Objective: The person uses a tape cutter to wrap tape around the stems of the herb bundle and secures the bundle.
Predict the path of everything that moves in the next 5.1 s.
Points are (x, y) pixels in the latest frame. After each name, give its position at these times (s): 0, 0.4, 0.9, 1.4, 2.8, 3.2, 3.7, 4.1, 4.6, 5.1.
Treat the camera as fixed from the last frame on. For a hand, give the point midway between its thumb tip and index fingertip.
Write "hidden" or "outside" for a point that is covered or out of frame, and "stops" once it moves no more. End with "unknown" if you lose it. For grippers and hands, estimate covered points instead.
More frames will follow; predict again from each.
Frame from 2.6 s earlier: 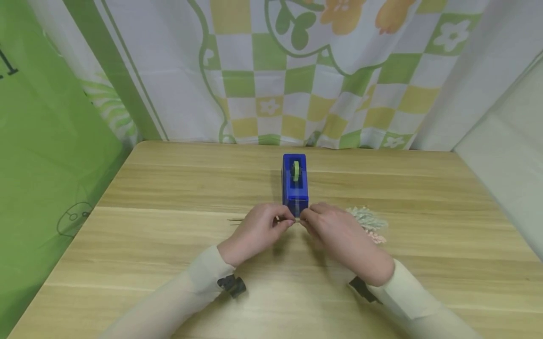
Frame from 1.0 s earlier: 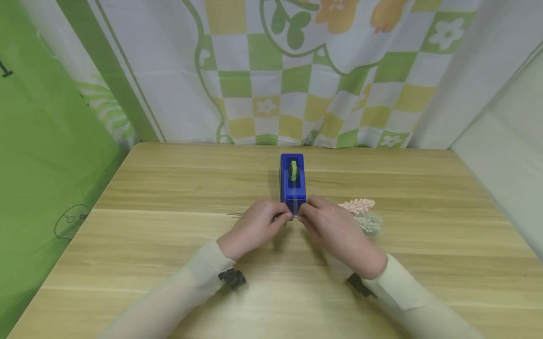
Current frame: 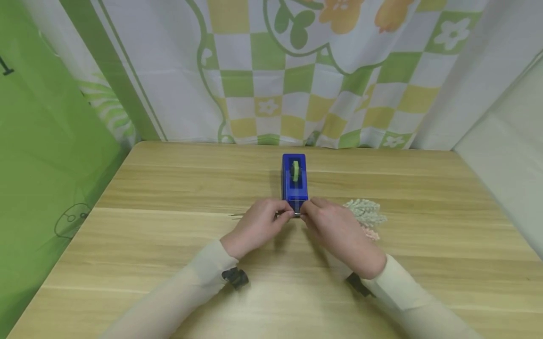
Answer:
left hand: (297, 215) (298, 215) (297, 213) (298, 213) (298, 195) stops

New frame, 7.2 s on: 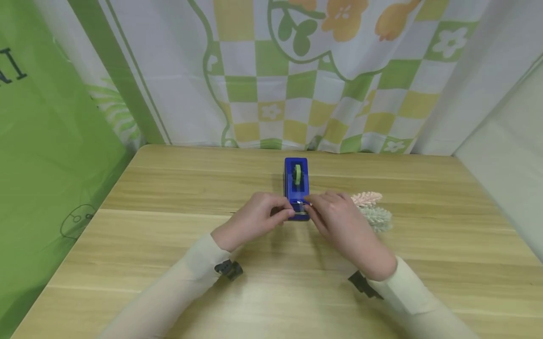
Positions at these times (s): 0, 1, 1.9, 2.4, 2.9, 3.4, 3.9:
pink and pale green herb bundle: (367, 212) (367, 214) (369, 220) (370, 221) (369, 219) (369, 222) (363, 237)
left hand: (297, 215) (299, 216) (298, 219) (299, 219) (299, 220) (298, 222) (289, 238)
right hand: (307, 206) (305, 216) (307, 220) (307, 220) (305, 221) (306, 225) (313, 240)

